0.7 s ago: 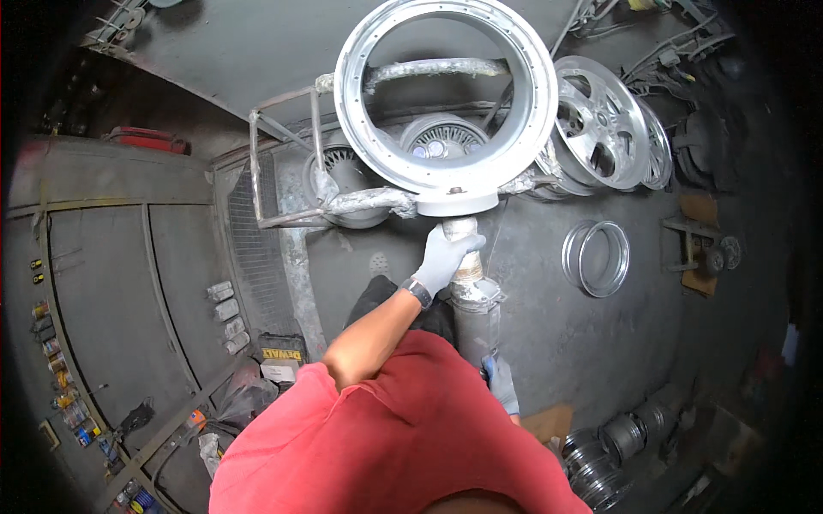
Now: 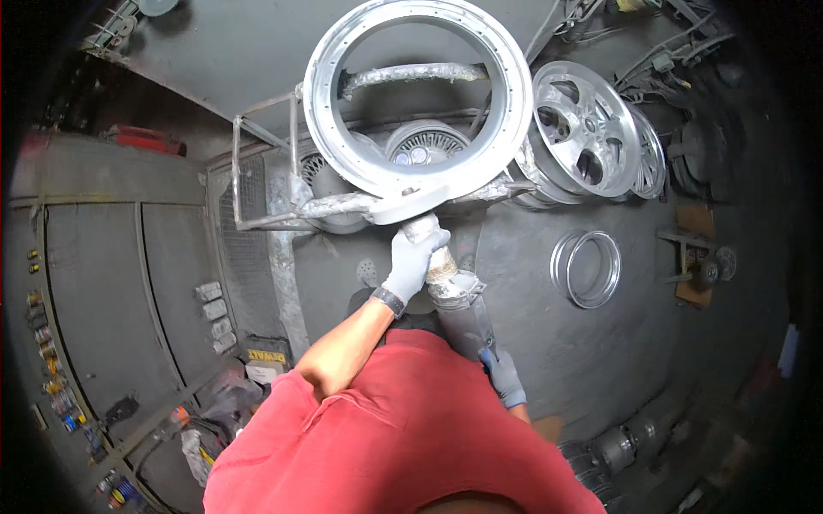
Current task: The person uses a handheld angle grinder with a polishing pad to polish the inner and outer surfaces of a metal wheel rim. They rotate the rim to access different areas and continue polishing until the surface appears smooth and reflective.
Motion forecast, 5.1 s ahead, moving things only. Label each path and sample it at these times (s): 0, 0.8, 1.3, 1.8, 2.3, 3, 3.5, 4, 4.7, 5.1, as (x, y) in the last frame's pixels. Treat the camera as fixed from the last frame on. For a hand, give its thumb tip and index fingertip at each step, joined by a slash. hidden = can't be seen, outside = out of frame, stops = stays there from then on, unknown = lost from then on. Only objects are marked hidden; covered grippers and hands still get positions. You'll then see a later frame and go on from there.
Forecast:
large silver grinder with polishing wheel: (457, 293) (513, 280) (446, 279) (526, 267) (487, 271) (546, 249) (537, 254) (553, 249) (510, 263) (530, 259)
left hand: (445, 235)/(437, 224) (502, 230)/(492, 220) (427, 224)/(416, 217) (511, 200)/(500, 194) (460, 203)/(451, 199) (510, 188)/(498, 181) (503, 197)/(487, 191) (525, 190)/(507, 183) (472, 213)/(453, 210) (493, 207)/(470, 206)
right hand: (482, 350)/(480, 348) (541, 339)/(537, 335) (487, 335)/(484, 331) (562, 360)/(558, 359) (540, 360)/(538, 352) (597, 326)/(594, 322) (589, 325)/(585, 310) (595, 306)/(589, 304) (559, 311)/(554, 308) (573, 301)/(564, 297)

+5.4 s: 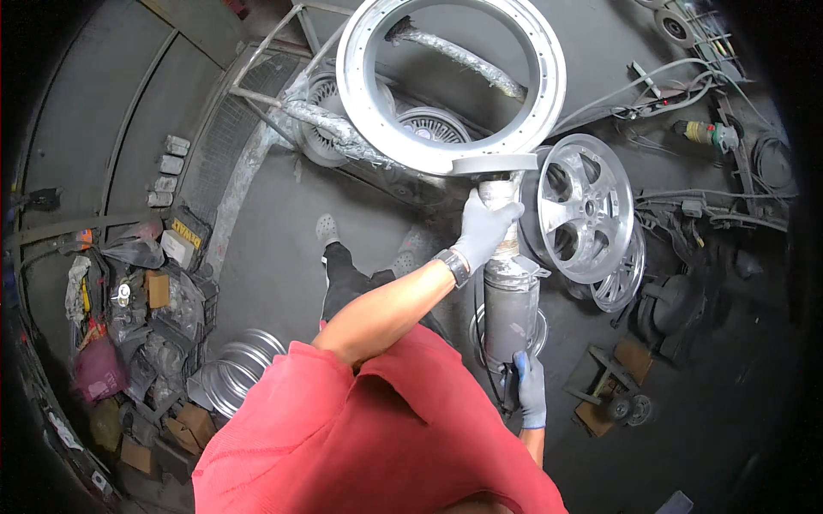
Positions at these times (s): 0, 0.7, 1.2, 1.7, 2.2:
large silver grinder with polishing wheel: (511, 275) (459, 267) (466, 257) (301, 141) (308, 47)
left hand: (519, 206)/(499, 191) (451, 194)/(439, 185) (458, 180)/(453, 176) (250, 72)/(267, 63) (249, 32)/(268, 27)
right hand: (516, 352)/(507, 349) (479, 358)/(476, 357) (495, 375)/(503, 352) (378, 278)/(384, 246) (281, 132)/(301, 117)

